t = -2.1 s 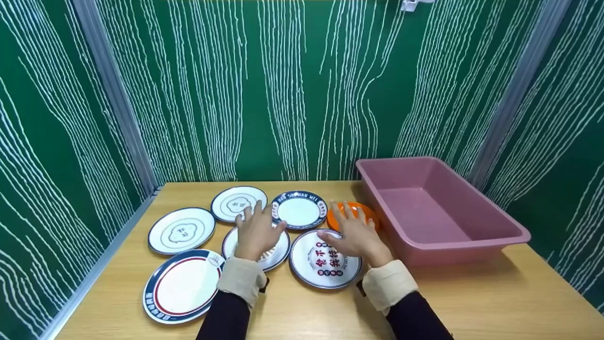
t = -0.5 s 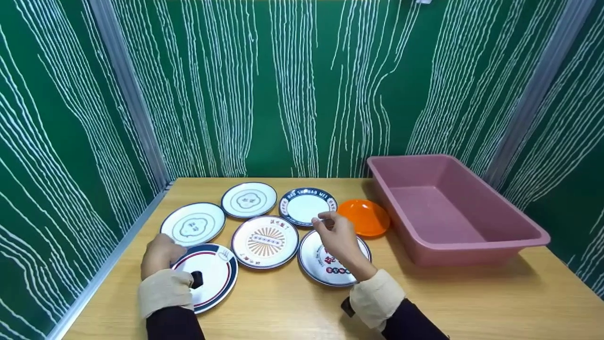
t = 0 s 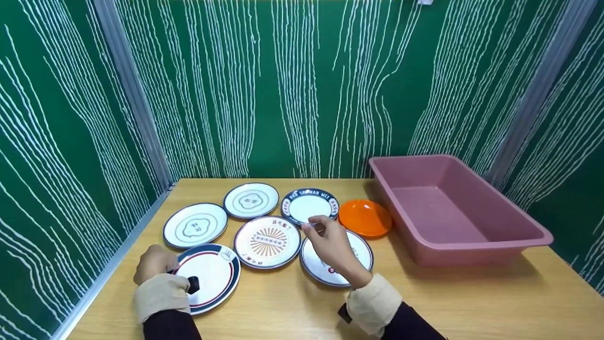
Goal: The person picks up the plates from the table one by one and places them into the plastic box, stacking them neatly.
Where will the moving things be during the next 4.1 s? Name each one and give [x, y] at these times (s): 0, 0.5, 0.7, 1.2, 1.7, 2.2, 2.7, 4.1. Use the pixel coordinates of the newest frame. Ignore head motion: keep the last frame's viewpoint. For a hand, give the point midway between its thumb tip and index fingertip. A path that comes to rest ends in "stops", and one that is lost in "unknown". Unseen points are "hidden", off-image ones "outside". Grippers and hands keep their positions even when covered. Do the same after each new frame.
white plate with navy rim and red ring: [200, 279] [203, 274] [203, 266] [198, 256] [199, 236] [225, 220] [251, 216] [342, 180]
left hand: [184, 260] [181, 253] [181, 248] [180, 238] [179, 226] [201, 212] [228, 208] [248, 202]
right hand: [317, 220] [317, 220] [318, 220] [319, 220] [322, 217] [311, 218] [302, 222] [387, 179]

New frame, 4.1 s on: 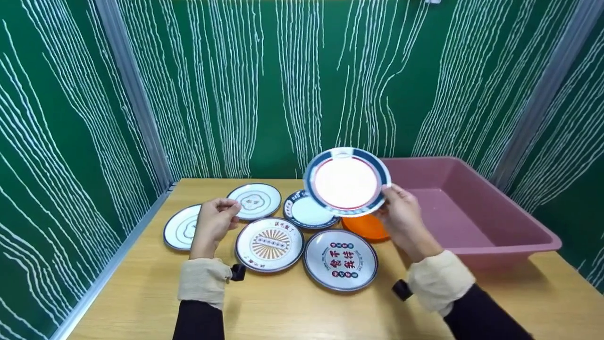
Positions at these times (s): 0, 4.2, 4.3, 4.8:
white plate with navy rim and red ring: [347, 182] [438, 219] stops
white plate with blue cloud motif: [189, 228] [196, 209] [197, 210] [204, 196]
left hand: [251, 204] [187, 224] [187, 224] [193, 213]
right hand: [393, 181] [467, 192] [461, 189] [425, 173]

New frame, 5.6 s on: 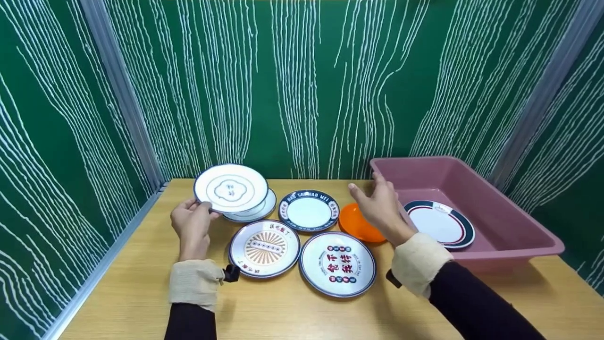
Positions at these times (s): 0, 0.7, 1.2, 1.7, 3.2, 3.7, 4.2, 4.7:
white plate with blue cloud motif: [230, 188] [266, 183] [279, 182] [289, 185] [368, 176] [419, 183] [441, 196] [446, 209]
left hand: [215, 199] [249, 194] [266, 196] [280, 200] [269, 211] [250, 226] [243, 233] [245, 244]
right hand: [374, 175] [337, 185] [332, 194] [333, 188] [418, 178] [459, 194] [479, 209] [478, 220]

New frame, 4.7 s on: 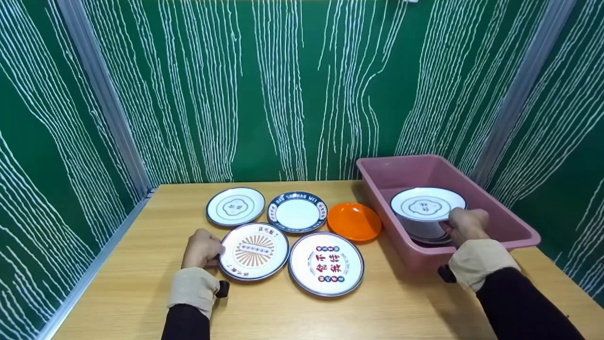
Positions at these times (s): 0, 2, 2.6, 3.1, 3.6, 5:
white plate with blue cloud motif: [428, 205] [421, 220] stops
white plate with orange sunburst pattern: [254, 251] [253, 250] [250, 243] [244, 228] [258, 209] [290, 199]
left hand: [234, 248] [232, 246] [233, 229] [226, 216] [237, 210] [281, 214]
right hand: [460, 215] [456, 210] [439, 181] [390, 182] [359, 185] [332, 200]

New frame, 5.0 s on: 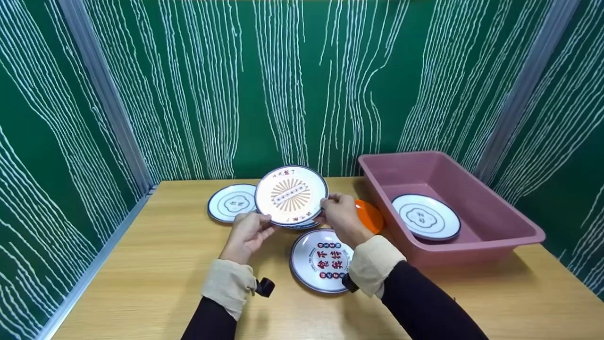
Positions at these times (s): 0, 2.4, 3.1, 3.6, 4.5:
white plate with orange sunburst pattern: [292, 195] [431, 209] [427, 211] [427, 213] [422, 213]
white plate with blue cloud motif: [235, 203] [236, 205] [234, 203] [236, 194] [256, 184]
left hand: [282, 211] [232, 219] [229, 212] [231, 202] [249, 195]
right hand: [333, 196] [473, 215] [466, 211] [464, 211] [455, 207]

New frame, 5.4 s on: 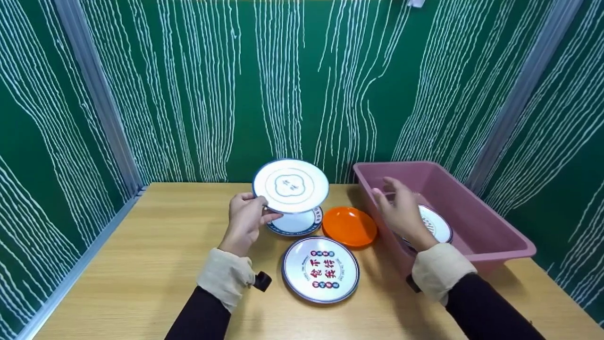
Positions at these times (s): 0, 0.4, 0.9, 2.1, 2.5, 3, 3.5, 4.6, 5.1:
white plate with blue cloud motif: [291, 186] [309, 188] [316, 190] [351, 193] [380, 191] [415, 194] [429, 206] [423, 219] hidden
left hand: [275, 196] [290, 198] [298, 200] [319, 218] [310, 227] [305, 241] [301, 253] stops
right hand: [390, 183] [364, 184] [356, 188] [392, 191] [418, 194] [451, 204] [458, 215] [450, 218] unknown

